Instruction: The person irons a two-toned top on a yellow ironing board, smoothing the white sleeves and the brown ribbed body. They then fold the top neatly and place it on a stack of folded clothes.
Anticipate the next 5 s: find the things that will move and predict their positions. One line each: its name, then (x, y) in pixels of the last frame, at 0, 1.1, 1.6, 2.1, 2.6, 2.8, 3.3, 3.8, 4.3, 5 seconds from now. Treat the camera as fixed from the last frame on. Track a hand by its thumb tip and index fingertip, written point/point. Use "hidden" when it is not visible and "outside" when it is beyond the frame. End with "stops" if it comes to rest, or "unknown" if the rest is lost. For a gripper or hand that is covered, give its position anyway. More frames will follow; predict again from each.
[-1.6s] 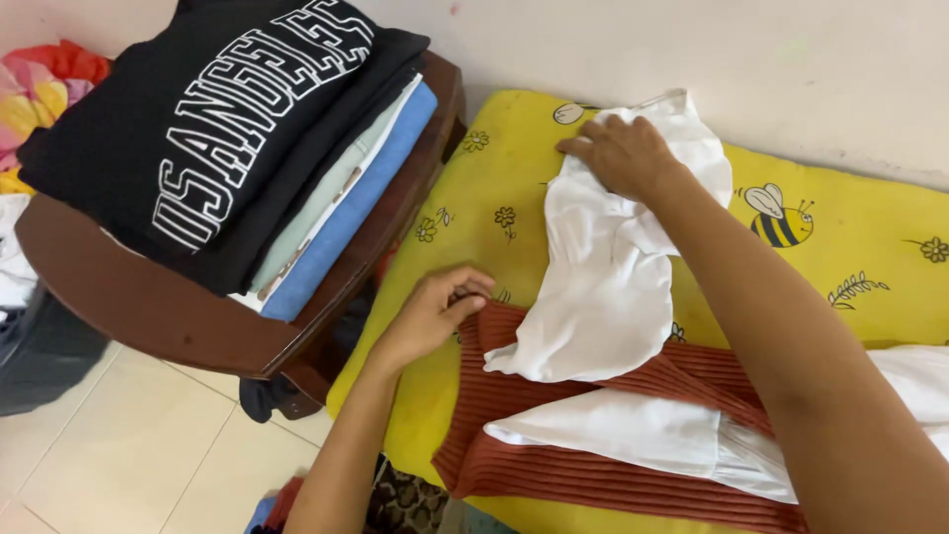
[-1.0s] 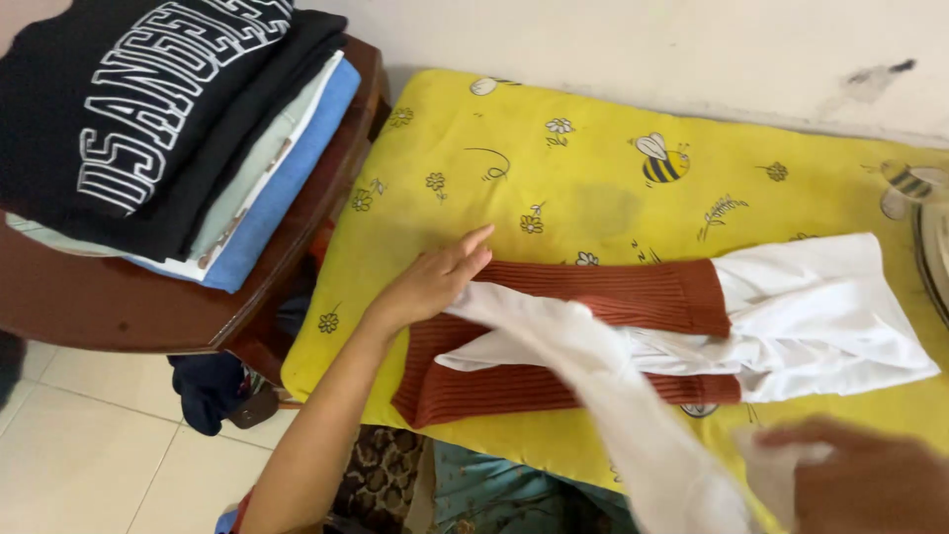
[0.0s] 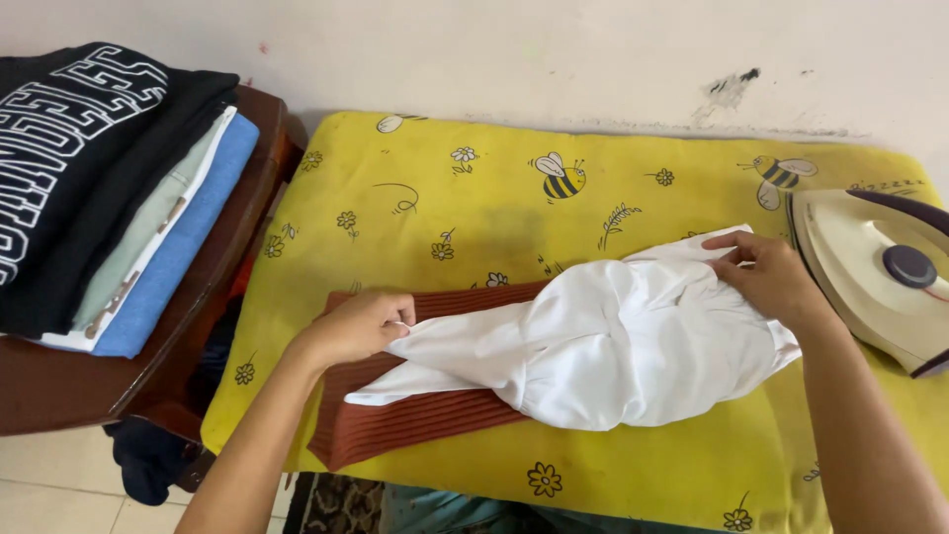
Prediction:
brown ribbed top with white sleeves: (571, 356) (562, 338) (569, 334) (468, 357) (442, 361) (439, 368) (441, 361) (440, 355) (447, 356) (461, 357)
left hand: (396, 326)/(401, 333) (622, 402)/(605, 365) (662, 371)/(638, 306) (313, 368)/(336, 329) (365, 386)/(295, 316) (424, 346)/(375, 278) (493, 456)/(479, 334) (402, 450)/(464, 378) (482, 334)/(456, 283) (413, 330)/(428, 295)
right hand: (720, 264)/(710, 250) (774, 314)/(772, 313) (760, 267)/(745, 229) (378, 364)/(370, 305) (490, 332)/(484, 282) (462, 363)/(457, 319) (529, 408)/(492, 356) (526, 383)/(463, 370) (520, 351)/(497, 313) (550, 342)/(553, 318)

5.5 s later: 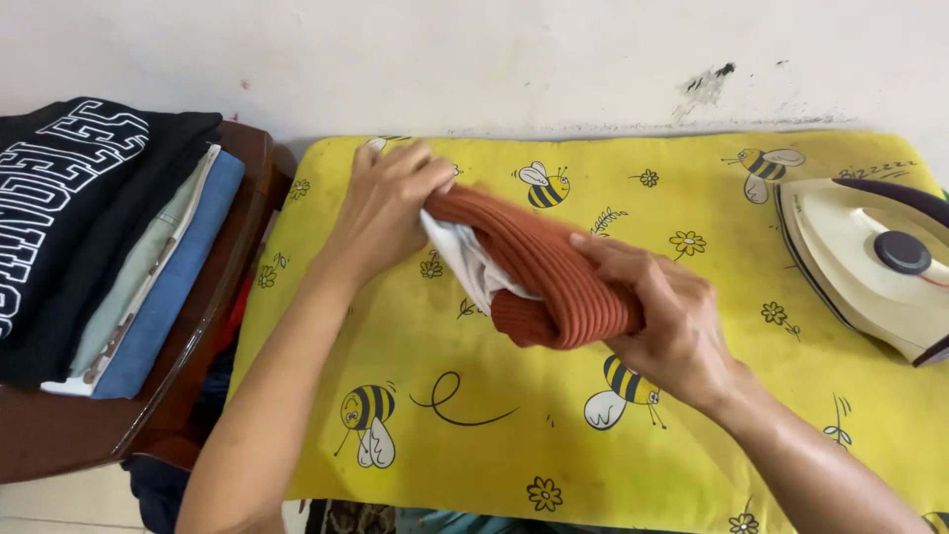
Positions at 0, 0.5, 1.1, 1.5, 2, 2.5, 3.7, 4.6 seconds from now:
brown ribbed top with white sleeves: (537, 274) (596, 296) (603, 292) (600, 287) (596, 286) (598, 285) (609, 305) (602, 293)
cream and purple clothes iron: (878, 264) (878, 264) (878, 264) (878, 264) (878, 264) (878, 264) (639, 238) (848, 182)
left hand: (430, 213)/(446, 198) (496, 252)/(505, 235) (550, 206)/(527, 192) (563, 193)/(536, 178) (555, 199)/(529, 187) (563, 208)/(537, 158) (654, 421)/(651, 350) unknown
right hand: (588, 315)/(591, 276) (630, 391)/(602, 359) (620, 206)/(626, 212) (636, 207)/(642, 190) (652, 202)/(652, 224) (651, 209)/(669, 200) (583, 230)/(626, 201) (786, 163)/(852, 146)

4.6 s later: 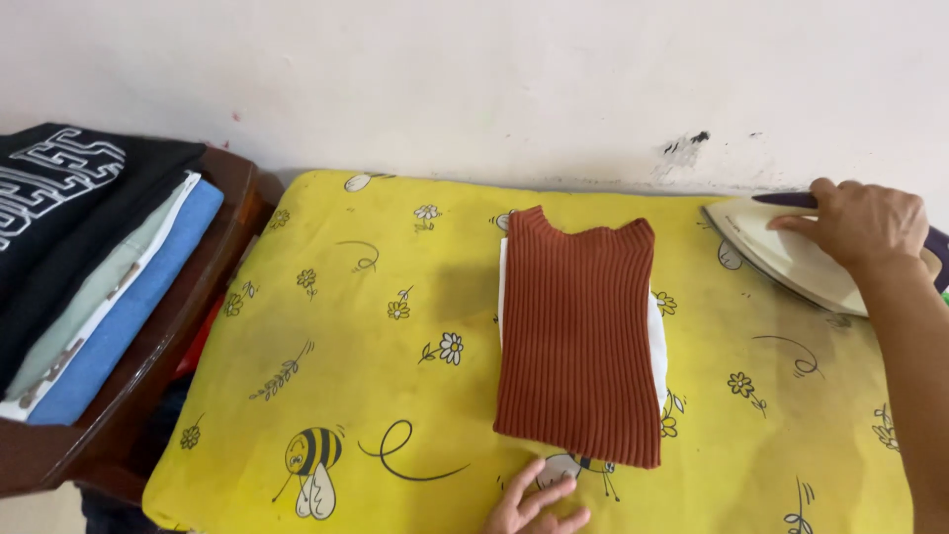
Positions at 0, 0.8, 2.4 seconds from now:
brown ribbed top with white sleeves: (578, 338) (545, 375) (0, 177)
cream and purple clothes iron: (823, 252) (741, 229) (741, 229)
right hand: (765, 225)/(832, 213) (593, 297)/(581, 299) (596, 349)/(609, 303)

